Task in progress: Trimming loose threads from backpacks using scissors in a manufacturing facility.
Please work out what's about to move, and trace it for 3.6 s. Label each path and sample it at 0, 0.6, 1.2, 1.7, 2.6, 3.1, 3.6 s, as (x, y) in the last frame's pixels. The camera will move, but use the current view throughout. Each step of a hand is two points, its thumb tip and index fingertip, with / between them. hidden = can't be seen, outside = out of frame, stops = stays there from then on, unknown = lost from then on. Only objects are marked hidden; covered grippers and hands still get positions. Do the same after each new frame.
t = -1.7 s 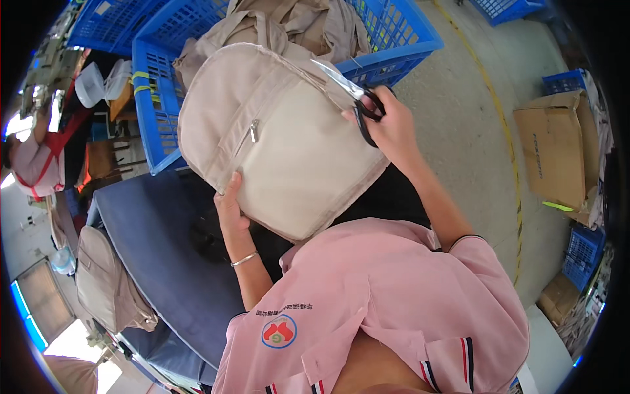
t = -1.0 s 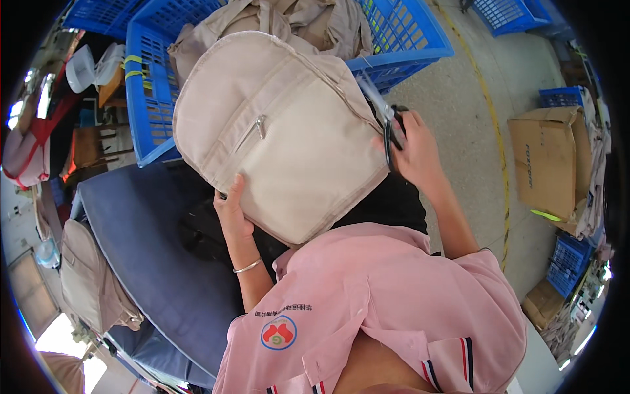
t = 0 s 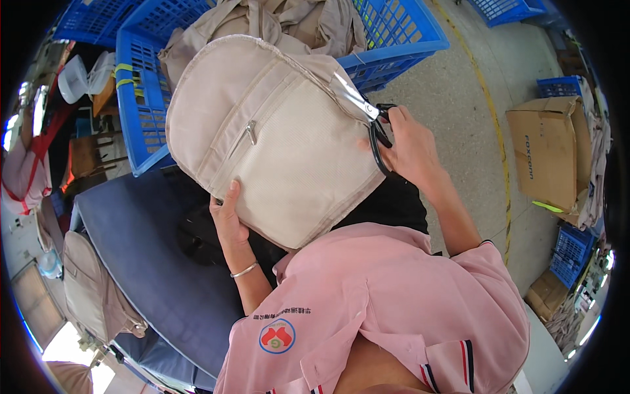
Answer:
black-handled scissors: (371, 118) (360, 122) (361, 120) (368, 88) (319, 67) (412, 82) (374, 105)
beige backpack panel with zipper: (270, 140) (269, 141) (271, 140) (275, 139) (266, 138) (220, 173) (268, 159)
left hand: (235, 182)/(228, 173) (236, 182)/(227, 174) (237, 182)/(230, 175) (239, 185)/(234, 179) (259, 211)/(255, 201) (134, 262)/(124, 241) (241, 99)/(252, 86)
right hand: (358, 144)/(389, 126) (348, 147)/(380, 123) (351, 144)/(385, 130) (353, 112)/(387, 103) (302, 89)/(340, 87) (405, 74)/(382, 88) (360, 125)/(376, 115)

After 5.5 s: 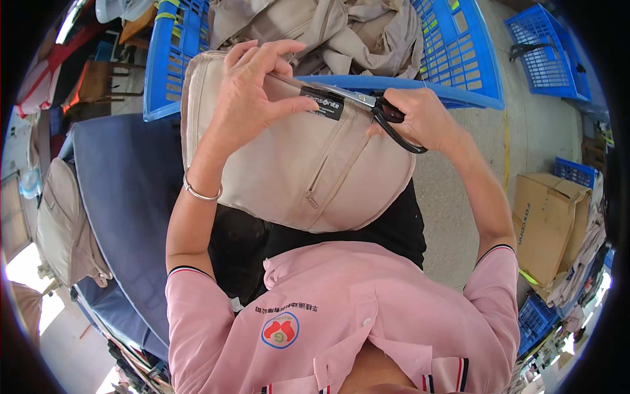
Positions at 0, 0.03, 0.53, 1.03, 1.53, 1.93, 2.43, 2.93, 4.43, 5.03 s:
black-handled scissors: (375, 107) (375, 107) (392, 105) (413, 144) (421, 126) (395, 67) (393, 68) (414, 53) (411, 126) (396, 135)
beige backpack panel with zipper: (295, 150) (295, 150) (286, 142) (269, 142) (267, 131) (267, 130) (266, 129) (266, 129) (151, 186) (63, 229)
left hand: (310, 104)/(303, 53) (311, 103)/(304, 52) (207, 184)/(179, 187) (235, 186)/(233, 170) (197, 155)/(196, 136) (200, 158)/(198, 140) (203, 160)/(200, 141) (205, 158)/(203, 140) (140, 218)/(136, 202) (72, 258)/(66, 280)
right hand: (370, 135)/(399, 112) (370, 135)/(398, 112) (374, 126)/(397, 112) (390, 161)/(395, 162) (398, 139)/(425, 136) (374, 89)/(419, 81) (376, 89)/(419, 89) (405, 77)/(441, 65) (398, 134)/(402, 142) (385, 152)/(409, 155)

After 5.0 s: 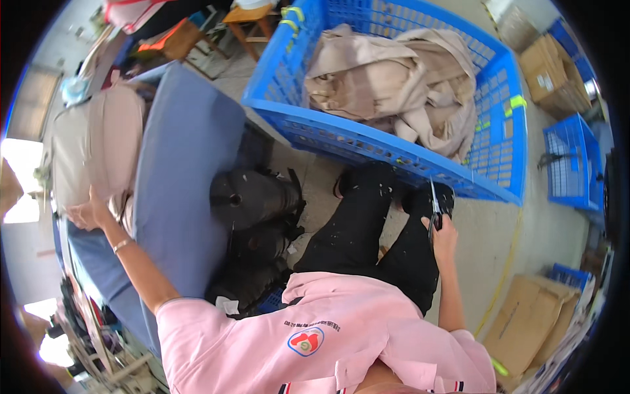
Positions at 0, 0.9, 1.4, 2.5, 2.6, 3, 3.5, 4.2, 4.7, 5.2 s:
black-handled scissors: (435, 208) (428, 223) (425, 220) (469, 205) (461, 198) (445, 238) (437, 226) (436, 216) (435, 211) (439, 205)
beige backpack panel with zipper: (349, 77) (373, 83) (383, 74) (372, 173) (372, 175) (375, 183) (363, 181) (363, 179) (366, 180) (369, 182)
left hand: (89, 181)/(70, 196) (362, 117)/(348, 106) (368, 58)/(363, 58) (287, 193)/(295, 186) (282, 187)/(291, 180) (318, 208)/(305, 188) (321, 211)/(314, 197) (324, 218)/(319, 202) (327, 221)/(322, 206) (328, 222)/(323, 207)
right hand: (423, 218)/(439, 227) (415, 229)/(433, 234) (414, 226)/(432, 232) (452, 203)/(452, 204) (443, 202)/(447, 204) (428, 240)/(431, 242) (417, 242)/(445, 237) (418, 230)/(441, 237) (419, 222)/(440, 229) (421, 217)/(443, 224)

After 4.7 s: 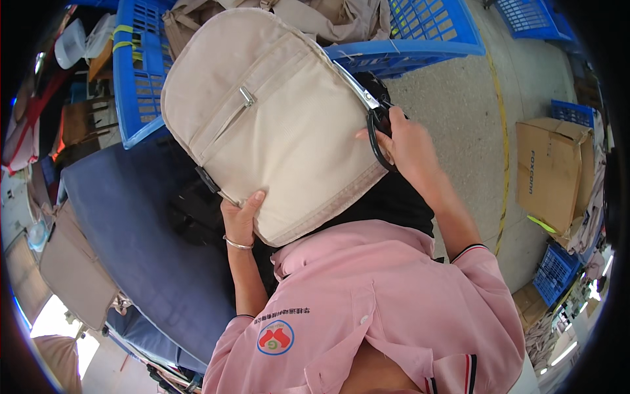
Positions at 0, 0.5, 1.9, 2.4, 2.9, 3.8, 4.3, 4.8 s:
black-handled scissors: (374, 111) (374, 102) (386, 95) (372, 101) stops
beige backpack panel with zipper: (271, 128) (276, 127) (294, 136) (295, 134) (295, 132) (301, 132) stops
left hand: (262, 193)/(252, 179) (264, 193)/(254, 178) (304, 32)/(302, 34) (299, 30)/(296, 33) (297, 33)/(297, 36) (302, 35)/(301, 39) stops
right hand: (358, 136)/(393, 128) (358, 129)/(393, 120) (367, 120)/(395, 111) (357, 130)/(392, 118) (353, 129)/(394, 108) (350, 129)/(389, 109) (354, 131)/(395, 111) (355, 133)/(387, 115)

